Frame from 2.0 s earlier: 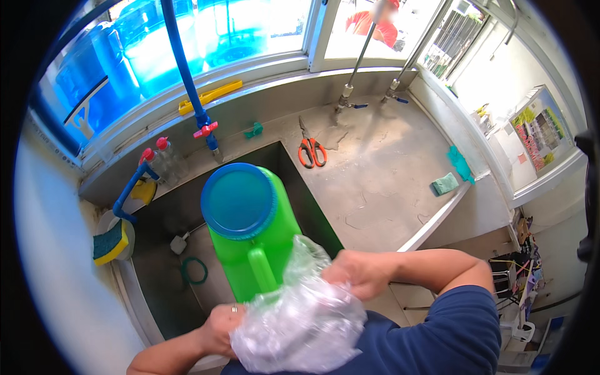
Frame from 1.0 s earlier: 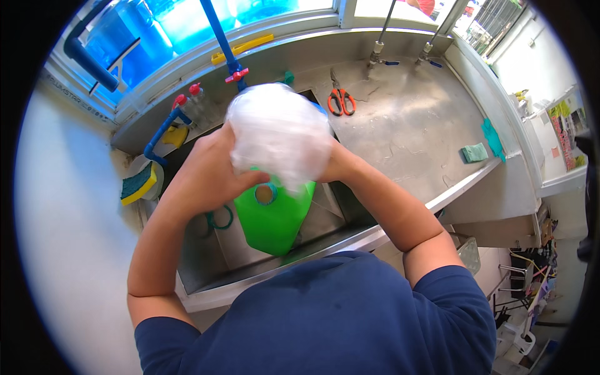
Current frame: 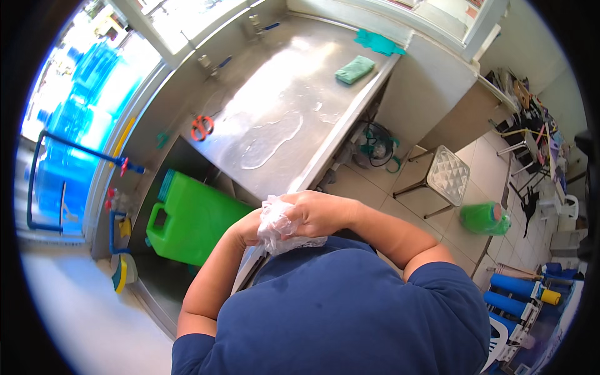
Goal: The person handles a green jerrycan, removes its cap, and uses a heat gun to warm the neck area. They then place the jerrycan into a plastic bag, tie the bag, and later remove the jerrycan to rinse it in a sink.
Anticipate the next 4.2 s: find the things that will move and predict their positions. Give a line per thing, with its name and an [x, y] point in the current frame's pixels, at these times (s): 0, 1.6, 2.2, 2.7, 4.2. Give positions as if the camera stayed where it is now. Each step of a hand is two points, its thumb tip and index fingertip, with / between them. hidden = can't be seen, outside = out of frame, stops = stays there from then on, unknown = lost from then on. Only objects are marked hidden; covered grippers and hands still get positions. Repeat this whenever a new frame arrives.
green jerrycan: [195, 220] [195, 220] [208, 220] [208, 232] [211, 224]
large round blue lid: [166, 185] [166, 185] [186, 173] [184, 182] [169, 216]
teal cap ring: hidden hidden hidden [214, 157] [200, 209]
small spout cap: [148, 242] hidden [149, 230] [217, 256] [212, 234]
left hand: [284, 215]/[290, 208] [208, 221]/[207, 218] [177, 203]/[173, 195] [217, 208]/[207, 205] [184, 226]/[175, 224]
right hand: [288, 231]/[283, 220] [391, 189]/[394, 189] [323, 230]/[328, 227] [198, 202]/[202, 195] [211, 232]/[200, 212]

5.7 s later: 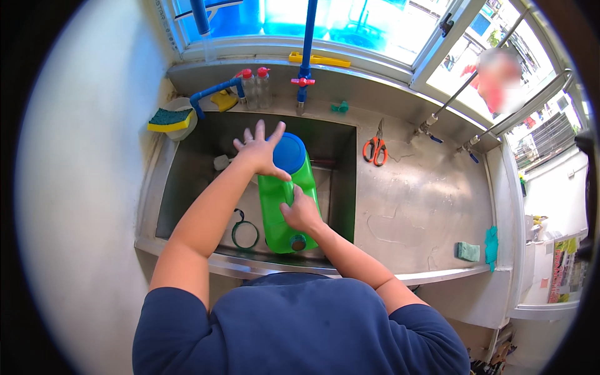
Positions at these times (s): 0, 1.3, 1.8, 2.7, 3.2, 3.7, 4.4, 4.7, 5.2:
green jerrycan: [286, 202] [268, 197] [266, 202] [264, 189] [249, 188] [244, 185] [246, 185] [246, 183] [257, 168]
large round blue lid: [287, 153] [218, 217] stops
small spout cap: [298, 244] [257, 217] [232, 217] [242, 235] hidden hidden hidden hidden hidden
left hand: [285, 178]/[278, 128] [261, 232]/[259, 220] [240, 226]/[229, 214] [258, 209]/[232, 168] [270, 241]/[271, 222] [241, 225]/[251, 216] [177, 179]/[172, 187] [236, 166]/[227, 157] [259, 147]/[248, 135]
right hand: [283, 204]/[298, 185] [262, 172]/[266, 177] [258, 180]/[263, 184] [248, 176]/[253, 183] [301, 75]/[297, 86] [247, 137]/[255, 131] [251, 141]/[246, 135] [239, 125]/[240, 124] [284, 81]/[280, 100]

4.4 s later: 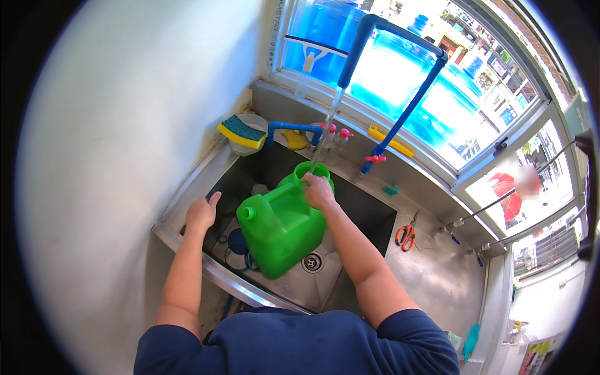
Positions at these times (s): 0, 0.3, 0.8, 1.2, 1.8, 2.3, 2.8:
green jerrycan: [284, 225] [287, 224] [302, 215] [288, 221] [282, 224] [279, 219] [278, 224]
yellow and green sponge: [242, 132] [242, 132] [242, 132] [242, 132] [244, 122] [274, 125] [317, 257]
left hand: [226, 191]/[213, 194] [286, 205]/[278, 192] [313, 198]/[305, 181] [287, 207]/[271, 202] [279, 220]/[269, 200] [273, 209]/[266, 191] [253, 205]/[249, 190]
right hand: [305, 188]/[303, 181] [302, 170]/[302, 168] [356, 148]/[343, 162] [373, 149]/[355, 147] [254, 126]/[253, 125] [296, 124]/[297, 108] [299, 251]/[317, 243]

